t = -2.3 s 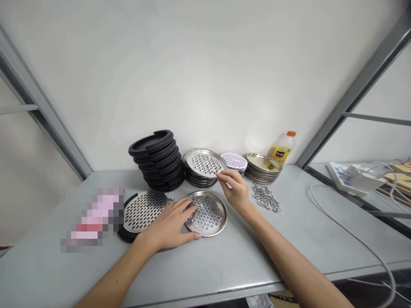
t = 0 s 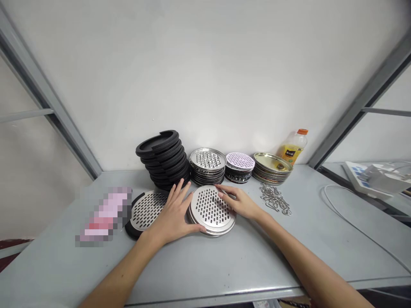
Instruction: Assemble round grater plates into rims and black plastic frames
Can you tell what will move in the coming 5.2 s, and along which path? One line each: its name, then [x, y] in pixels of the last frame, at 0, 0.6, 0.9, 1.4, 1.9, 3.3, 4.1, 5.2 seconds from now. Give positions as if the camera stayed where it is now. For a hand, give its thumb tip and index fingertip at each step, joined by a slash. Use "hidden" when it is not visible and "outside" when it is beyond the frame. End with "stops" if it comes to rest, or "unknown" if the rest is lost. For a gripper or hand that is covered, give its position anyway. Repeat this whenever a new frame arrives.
perforated round steel grater plate: [213, 208] [210, 211] [211, 212] [209, 213] [210, 212] [208, 195] hidden hidden
round metal rim tray: [211, 216] hidden hidden hidden hidden [209, 198] [219, 187] [212, 201]
left hand: [205, 231]/[199, 191] [203, 235]/[199, 197] [203, 240]/[200, 198] [201, 240]/[200, 198] [205, 238]/[200, 199] [198, 206]/[200, 195] [204, 208]/[206, 198] [198, 197]/[203, 199]
right hand: [219, 193]/[214, 185] [216, 199]/[211, 194] [216, 199]/[211, 193] [217, 199]/[211, 191] [216, 198]/[211, 192] [220, 199]/[217, 191] [239, 178]/[226, 177] [226, 182]/[218, 187]

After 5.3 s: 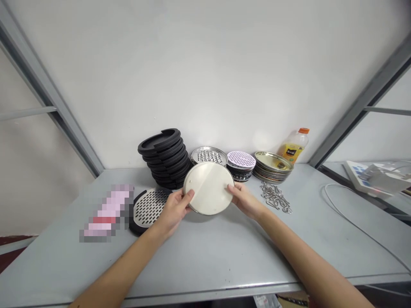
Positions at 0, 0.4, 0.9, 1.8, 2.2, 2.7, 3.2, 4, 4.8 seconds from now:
perforated round steel grater plate: hidden hidden hidden [214, 196] [214, 197] [211, 206] [211, 206] stops
round metal rim tray: [208, 188] [220, 189] [209, 187] [214, 203] [214, 207] hidden hidden hidden hidden
left hand: [194, 189]/[200, 187] [201, 200]/[201, 184] [191, 188]/[193, 182] [205, 211]/[205, 191] [205, 214]/[206, 198] [207, 230]/[205, 203] [208, 232]/[207, 206] [206, 221]/[202, 198] [206, 230]/[204, 200]
right hand: [224, 186]/[216, 188] [235, 187]/[225, 184] [223, 196]/[214, 189] [225, 208]/[211, 195] [219, 218]/[209, 198] [219, 227]/[202, 206] [218, 207]/[211, 191] [213, 215]/[208, 190] [224, 193]/[219, 187]

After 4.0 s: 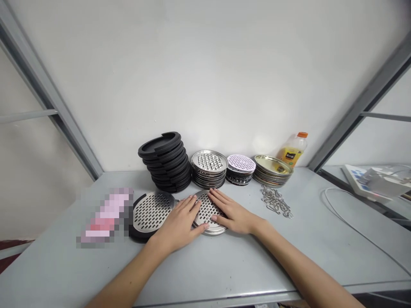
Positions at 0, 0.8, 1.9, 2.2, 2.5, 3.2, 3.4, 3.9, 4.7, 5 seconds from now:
perforated round steel grater plate: [211, 211] [212, 213] [215, 215] [215, 214] [215, 215] [233, 209] stops
round black plastic frame: [159, 145] [159, 145] [159, 145] [159, 145] [159, 145] [159, 145] [160, 143] [166, 143] [213, 186] [206, 201]
left hand: [206, 226]/[202, 202] [206, 235]/[204, 203] [207, 238]/[206, 208] [205, 241]/[207, 208] [205, 241]/[207, 209] [175, 177]/[178, 167] [173, 154]/[168, 139] [183, 148]/[184, 140] [192, 195]/[199, 183] [199, 215]/[203, 196]
right hand: [213, 220]/[208, 194] [224, 197]/[219, 191] [254, 187]/[250, 183] [252, 192]/[248, 186] [234, 192]/[229, 186] [228, 200]/[223, 190] [228, 198]/[224, 189] unknown

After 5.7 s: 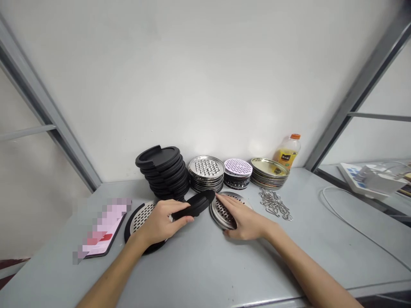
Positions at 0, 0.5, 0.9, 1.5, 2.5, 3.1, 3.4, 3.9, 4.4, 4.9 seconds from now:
perforated round steel grater plate: [230, 210] [237, 199] [224, 213] [227, 214] [217, 220] [211, 220] [211, 221] [210, 220] stops
round black plastic frame: [193, 206] [205, 221] [203, 222] [202, 224] [203, 224] stops
left hand: [191, 217]/[193, 210] [200, 249]/[207, 238] [198, 246]/[200, 226] [200, 240]/[205, 208] [201, 246]/[204, 213] [200, 246]/[199, 202] [195, 245]/[196, 203] [197, 242]/[196, 202] [195, 241]/[197, 203] [201, 245]/[198, 204]
right hand: [229, 233]/[216, 194] [245, 209]/[230, 187] [225, 238]/[208, 218] [226, 205]/[223, 196] [219, 221]/[210, 205] [212, 214]/[204, 203] [223, 222]/[216, 198] [232, 238]/[216, 201] [229, 239]/[215, 201] [229, 237]/[216, 199]

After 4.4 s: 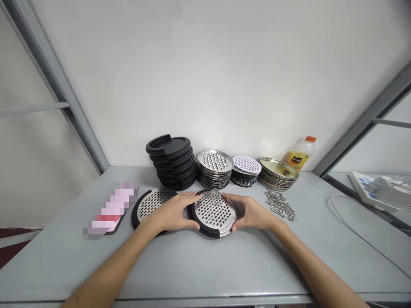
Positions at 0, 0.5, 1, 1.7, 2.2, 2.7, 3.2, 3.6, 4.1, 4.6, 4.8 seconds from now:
perforated round steel grater plate: [215, 212] [214, 211] [212, 210] [212, 210] [212, 210] [212, 210] [212, 210] [211, 203] hidden hidden hidden
round black plastic frame: [211, 214] [210, 212] [208, 212] [208, 211] [208, 211] [208, 211] [208, 213] [208, 209] [218, 197] [218, 216] [218, 218]
left hand: [200, 230]/[204, 195] [205, 234]/[205, 196] [203, 234]/[204, 200] [206, 232]/[203, 196] [206, 232]/[204, 197] [204, 237]/[204, 198] [207, 238]/[203, 194] [207, 219]/[198, 183] [208, 220]/[201, 181] [211, 243]/[213, 198] [212, 245]/[211, 202]
right hand: [233, 232]/[221, 195] [233, 230]/[222, 193] [229, 230]/[220, 194] [229, 229]/[219, 193] [229, 230]/[220, 192] [229, 229]/[220, 193] [233, 235]/[219, 199] [228, 212]/[220, 198] [235, 191]/[229, 192] [230, 193]/[221, 188] [230, 195]/[220, 194]

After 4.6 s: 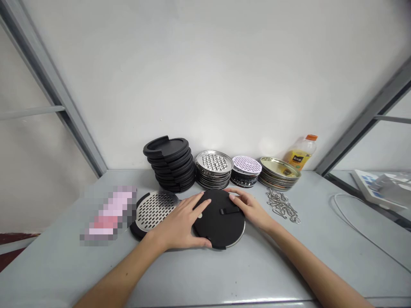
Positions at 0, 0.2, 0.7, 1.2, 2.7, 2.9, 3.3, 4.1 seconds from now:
small metal hook: hidden hidden hidden hidden [269, 191] [270, 191] [269, 192] [242, 197]
left hand: [211, 248]/[213, 200] [212, 249]/[211, 205] [190, 193]/[186, 174] [207, 222]/[209, 203] unknown
right hand: [230, 195]/[221, 190] [230, 196]/[220, 195] [229, 226]/[221, 195] [226, 226]/[218, 197] [273, 195]/[268, 186] [272, 193]/[268, 185] [271, 195]/[266, 189] [243, 189]/[237, 184]

